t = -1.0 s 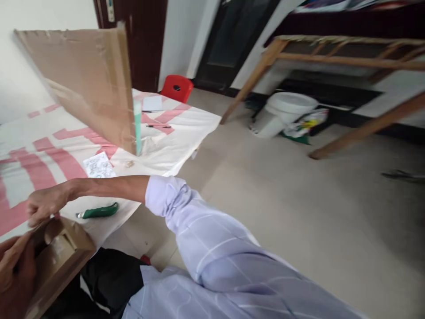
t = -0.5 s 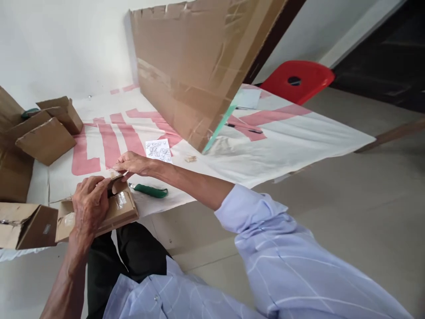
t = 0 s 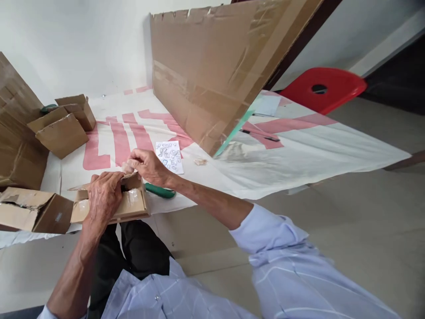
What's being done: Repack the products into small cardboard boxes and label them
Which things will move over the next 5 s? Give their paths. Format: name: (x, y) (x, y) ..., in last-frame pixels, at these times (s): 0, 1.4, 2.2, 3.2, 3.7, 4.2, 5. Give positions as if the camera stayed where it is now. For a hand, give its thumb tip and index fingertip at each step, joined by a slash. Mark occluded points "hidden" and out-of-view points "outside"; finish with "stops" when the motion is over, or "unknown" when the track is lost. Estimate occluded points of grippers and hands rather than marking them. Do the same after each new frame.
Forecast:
small cardboard box with open flaps: (116, 202) (96, 196) (93, 198) (95, 197) (93, 198) (98, 202) (103, 207)
crumpled scrap of brown tape: (127, 167) (198, 166) (199, 156) (201, 159) (199, 160) (203, 169) (200, 177)
left hand: (116, 179)/(125, 178) (62, 185)/(62, 186) (64, 198)/(66, 192) (65, 197)/(66, 190) (65, 197)/(67, 192) (60, 201)/(70, 197) (88, 226)/(74, 194)
right hand: (126, 160)/(132, 165) (198, 163)/(199, 168) (201, 153)/(199, 156) (197, 161)/(202, 159) (197, 156)/(202, 160) (201, 163)/(199, 164) (123, 221)/(128, 221)

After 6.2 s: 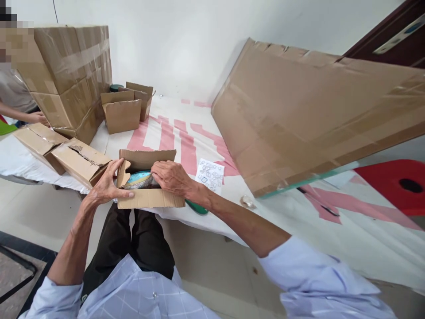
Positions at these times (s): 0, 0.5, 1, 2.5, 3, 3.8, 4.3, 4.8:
small cardboard box with open flaps: (147, 182) (150, 184) (151, 186) (151, 186) (152, 182) (154, 183) (154, 188) (154, 188)
blue printed product packet: (141, 179) (157, 157) (149, 150) (144, 146) (122, 120) (121, 132) stops
left hand: (134, 195)/(125, 158) (134, 186)/(123, 154) (139, 158)/(133, 144) (134, 143)/(131, 138) (117, 118)/(106, 111) (119, 129)/(114, 120) (131, 176)/(139, 173) (132, 176)/(135, 167)
right hand: (153, 172)/(152, 177) (175, 145)/(178, 153) (174, 137)/(173, 145) (162, 143)/(162, 137) (165, 178)/(160, 165) (170, 208)/(164, 188) (170, 215)/(166, 204) (171, 220)/(170, 212)

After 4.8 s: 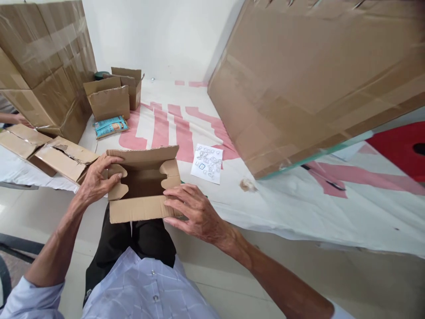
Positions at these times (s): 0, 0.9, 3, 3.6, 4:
small cardboard box with open flaps: (143, 184) (150, 206) (149, 172) (155, 142) (112, 135)
left hand: (121, 173)/(123, 163) (117, 191)/(122, 190) (109, 176)/(107, 162) (124, 195)/(117, 176) (127, 200)/(126, 185)
right hand: (164, 215)/(163, 207) (173, 202)/(170, 190) (176, 171)/(174, 171) (182, 151)/(184, 157) (134, 135)/(138, 141)

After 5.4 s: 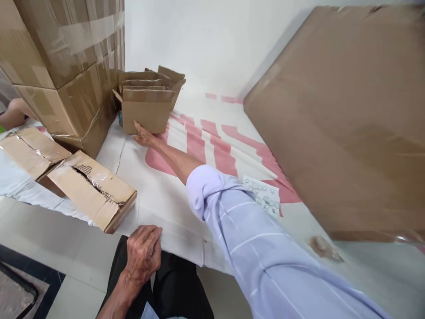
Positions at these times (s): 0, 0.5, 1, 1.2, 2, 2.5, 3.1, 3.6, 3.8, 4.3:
small cardboard box with torn taped seam: (93, 191) (93, 191) (98, 187) (138, 200) (188, 231) (185, 226) (211, 233) (209, 231) (215, 251) (208, 256)
small white label sticker: hidden hidden hidden hidden hidden hidden (166, 227) (168, 224) (180, 241) (193, 242)
right hand: (133, 136)/(134, 123) (121, 155)/(121, 151) (109, 218)/(130, 172) (166, 211)/(168, 172) (216, 215)/(203, 187) (214, 209)/(203, 188) (233, 206)/(217, 189) (233, 206)/(220, 192) (264, 205)/(248, 195) (212, 250)/(205, 250)

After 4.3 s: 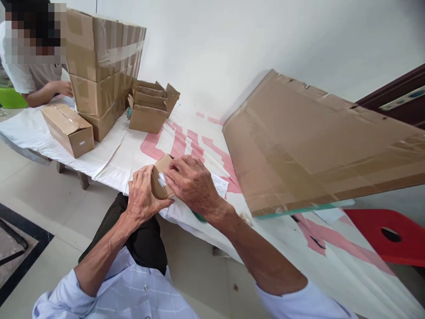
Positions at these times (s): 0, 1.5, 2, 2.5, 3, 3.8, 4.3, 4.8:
small cardboard box with torn taped seam: (166, 177) (169, 178) (173, 176) (155, 173) (150, 168) (153, 171) (163, 177) (159, 178)
small white label sticker: (161, 180) (167, 182) (166, 179) (144, 174) (143, 172) (145, 174) (147, 179) (153, 180)
left hand: (168, 200)/(155, 166) (175, 197)/(162, 165) (170, 197)/(159, 164) (155, 189)/(140, 158) (156, 188)/(140, 154) (157, 189)/(141, 157) (154, 196)/(142, 164) (161, 200)/(148, 165)
right hand: (168, 172)/(166, 178) (171, 173)/(166, 175) (193, 170)/(189, 174) (243, 185)/(243, 193) (220, 189)/(223, 190) (224, 195)/(222, 193) (227, 200)/(220, 201) (177, 179)/(169, 179)

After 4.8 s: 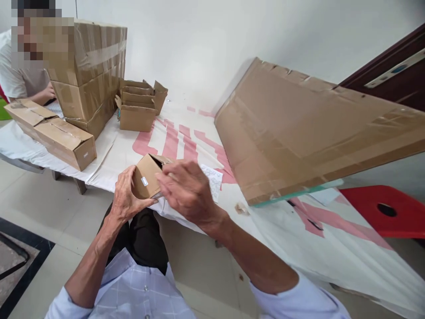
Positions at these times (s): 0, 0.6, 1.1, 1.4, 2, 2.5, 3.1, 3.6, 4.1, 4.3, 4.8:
small white label sticker: (144, 181) (147, 184) hidden hidden hidden hidden hidden hidden hidden (147, 178) (228, 178)
left hand: (154, 199)/(137, 166) (159, 198)/(140, 168) (158, 198)/(141, 167) (157, 198)/(141, 167) (155, 198)/(142, 167) (157, 197)/(142, 167) (156, 197)/(141, 167) (156, 198)/(141, 167) (154, 196)/(140, 166) (150, 194)/(137, 164) (137, 190)/(122, 160)
right hand: (163, 178)/(156, 178) (148, 177)/(148, 182) (149, 176)/(149, 182) (147, 176)/(146, 178) (151, 174)/(143, 170) (152, 174)/(144, 171) (150, 175)/(144, 173) (148, 175)/(145, 176) (149, 176)/(142, 176) (154, 170)/(148, 175) (225, 175)/(226, 180)

